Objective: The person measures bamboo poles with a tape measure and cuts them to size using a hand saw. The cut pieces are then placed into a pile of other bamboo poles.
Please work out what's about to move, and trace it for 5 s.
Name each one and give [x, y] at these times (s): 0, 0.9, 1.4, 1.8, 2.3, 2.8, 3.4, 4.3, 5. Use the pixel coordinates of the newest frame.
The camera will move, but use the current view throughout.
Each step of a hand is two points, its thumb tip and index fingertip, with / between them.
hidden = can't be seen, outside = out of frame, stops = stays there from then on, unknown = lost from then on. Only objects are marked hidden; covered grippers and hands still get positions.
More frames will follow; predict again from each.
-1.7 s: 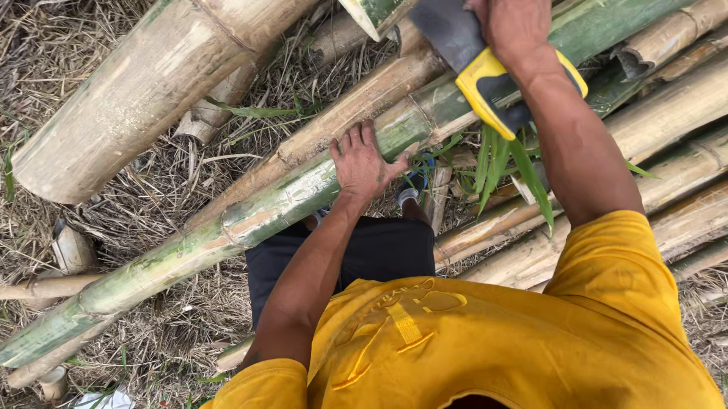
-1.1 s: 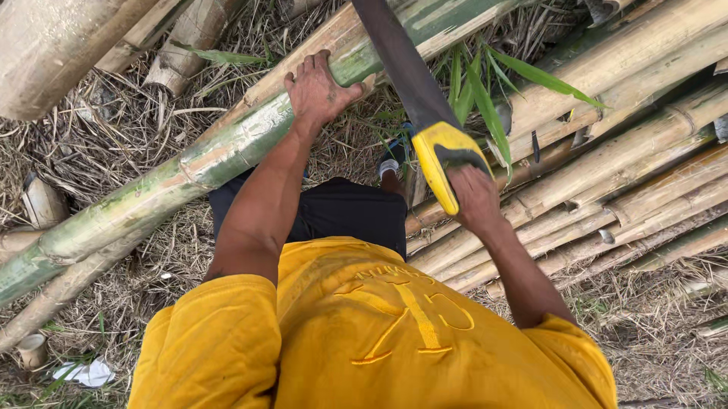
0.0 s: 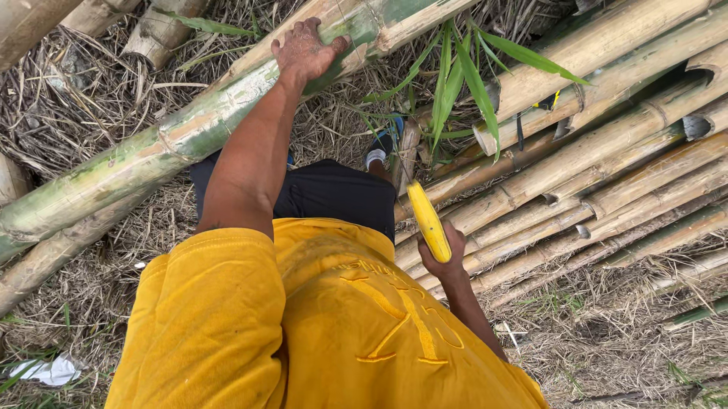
hand saw with yellow handle: [416, 191] [402, 154] [366, 69] [379, 97] [387, 125] [403, 152] [394, 131] [387, 103] [385, 115]
left hand: [346, 43]/[317, 19] [346, 41]/[317, 18] [346, 40]/[321, 18] [349, 49]/[322, 15] [337, 90]/[312, 17] [338, 89]/[320, 22] [346, 94]/[324, 19] stops
right hand: [421, 236]/[427, 230] [411, 207]/[414, 193] [372, 128]/[376, 123] [391, 162]/[392, 157] [396, 179]/[398, 172] [410, 204]/[412, 197] [404, 186]/[403, 177] [395, 163]/[399, 155] [394, 171]/[395, 166]

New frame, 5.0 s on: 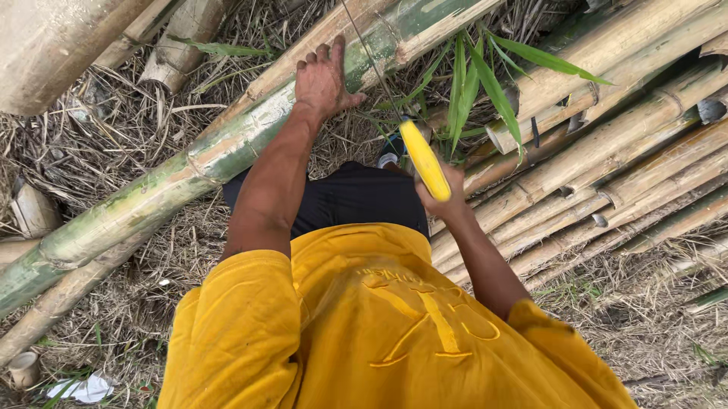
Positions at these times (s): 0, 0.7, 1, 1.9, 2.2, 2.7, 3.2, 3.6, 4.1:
hand saw with yellow handle: [406, 125] [439, 191] [390, 81] [381, 77] [433, 194] [425, 182] [396, 123] [403, 129] [454, 202]
long green bamboo pole: [256, 131] [248, 114] [242, 133] [241, 136] [244, 124] [238, 130] [234, 137] [275, 138] [346, 172]
left hand: [360, 102]/[337, 35] [353, 87]/[328, 17] [359, 94]/[337, 27] [355, 98]/[336, 30] [356, 93]/[330, 25] [352, 94]/[330, 27] [351, 95]/[332, 33] [283, 86]/[275, 104] [315, 159]/[318, 173]
right hand: [418, 178]/[419, 174] [441, 231]/[442, 211] [396, 147]/[398, 143] [395, 138]/[398, 134] [445, 236]/[442, 220] [435, 227]/[437, 219] [405, 175]/[409, 170] [413, 186]/[416, 177] [462, 261]/[467, 260]

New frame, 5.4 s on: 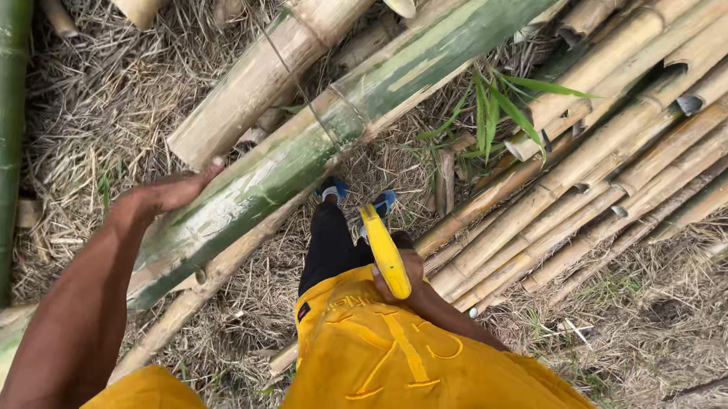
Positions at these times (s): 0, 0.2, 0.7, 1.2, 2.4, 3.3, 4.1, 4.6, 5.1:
hand saw with yellow handle: [366, 210] [305, 136] [309, 116] [326, 124] [516, 106] [443, 76] [406, 177] [449, 209] [430, 192]
long green bamboo pole: [290, 165] [199, 99] [219, 168] [286, 180] [226, 125] [50, 14] [252, 157] [284, 202] [254, 206]
left hand: [212, 159]/[205, 172] [144, 105]/[140, 126] [155, 151]/[171, 151] [260, 212]/[272, 197] [136, 179]/[146, 146] outside [179, 178]/[197, 160] [247, 235]/[261, 202] [291, 194]/[287, 189]
right hand: [370, 265]/[372, 263] [330, 205]/[335, 206] [330, 188]/[331, 183] [346, 166]/[347, 161] [490, 171]/[502, 164] [447, 168]/[449, 169] [397, 240]/[404, 232] [449, 256]/[458, 249] [439, 242]/[443, 239]

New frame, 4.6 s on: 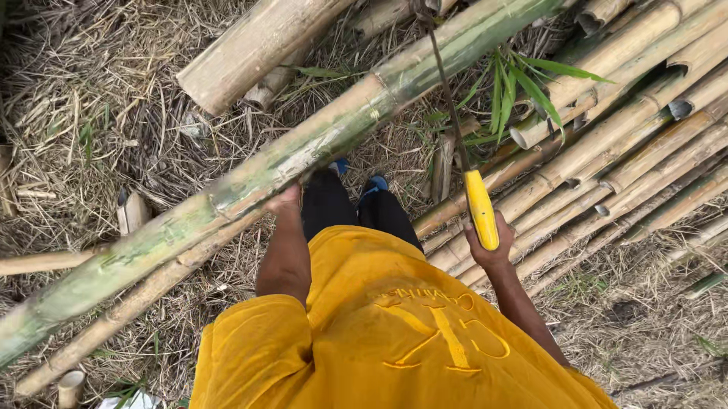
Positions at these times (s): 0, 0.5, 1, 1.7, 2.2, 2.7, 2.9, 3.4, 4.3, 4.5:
hand saw with yellow handle: [470, 173] [449, 157] [403, 158] [400, 160] [366, 108] [366, 111] [419, 201] [419, 206] [371, 131] [417, 204]
long green bamboo pole: [290, 159] [258, 159] [269, 152] [272, 161] [332, 109] [280, 144] [281, 141] [335, 99] [330, 106] [338, 96]
left hand: [247, 190]/[264, 157] [299, 150]/[294, 146] [345, 94]/[322, 81] [354, 129]/[324, 89] [350, 125]/[323, 84] [353, 124]/[325, 84] [354, 122]/[328, 79] [349, 124]/[321, 79] stops
right hand: [465, 220]/[475, 213] [452, 208]/[456, 205] [415, 204]/[419, 196] [409, 196]/[409, 191] [384, 165]/[387, 157] [390, 173]/[393, 167] [424, 232]/[422, 221] [428, 240]/[423, 216] [389, 185]/[392, 176] [427, 242]/[424, 220]

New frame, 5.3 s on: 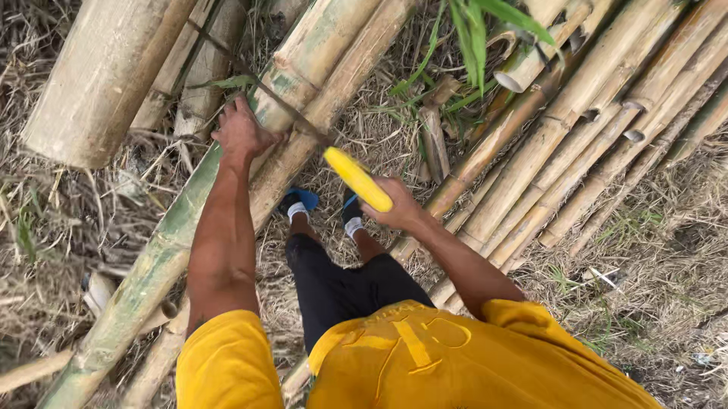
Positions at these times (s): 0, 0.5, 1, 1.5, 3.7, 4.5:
hand saw with yellow handle: [330, 153] [345, 159] [357, 174] [365, 182] [364, 165] [385, 186]
long green bamboo pole: [250, 123] [212, 176] [229, 152] [245, 130] [194, 207] hidden
left hand: [286, 136]/[238, 90] [287, 135]/[239, 85] [281, 137]/[236, 85] [280, 141]/[235, 91] [277, 135]/[247, 115] unknown
right hand: [370, 207]/[369, 198] [381, 208]/[378, 198] [387, 220]/[381, 205] [396, 225]/[388, 212] [387, 204]/[385, 195] [401, 216]/[404, 215]

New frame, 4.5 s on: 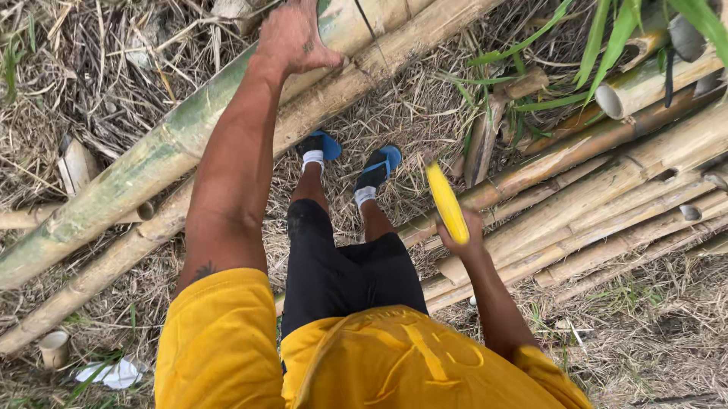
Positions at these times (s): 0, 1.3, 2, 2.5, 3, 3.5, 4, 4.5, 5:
hand saw with yellow handle: [432, 168] [433, 157] [386, 59] [371, 123] [584, 223] [546, 229] outside outside outside
long green bamboo pole: hidden [216, 103] [358, 18] outside stops
short hollow bamboo section: hidden hidden hidden [243, 197] [564, 407] [477, 224] [549, 97] [518, 66] [534, 29]
right hand: [436, 209]/[440, 209] [431, 192]/[433, 185] [401, 132]/[403, 125] [379, 176]/[385, 167] [502, 272]/[515, 244] [515, 255]/[498, 210] [720, 260]/outside outside [701, 33]/outside

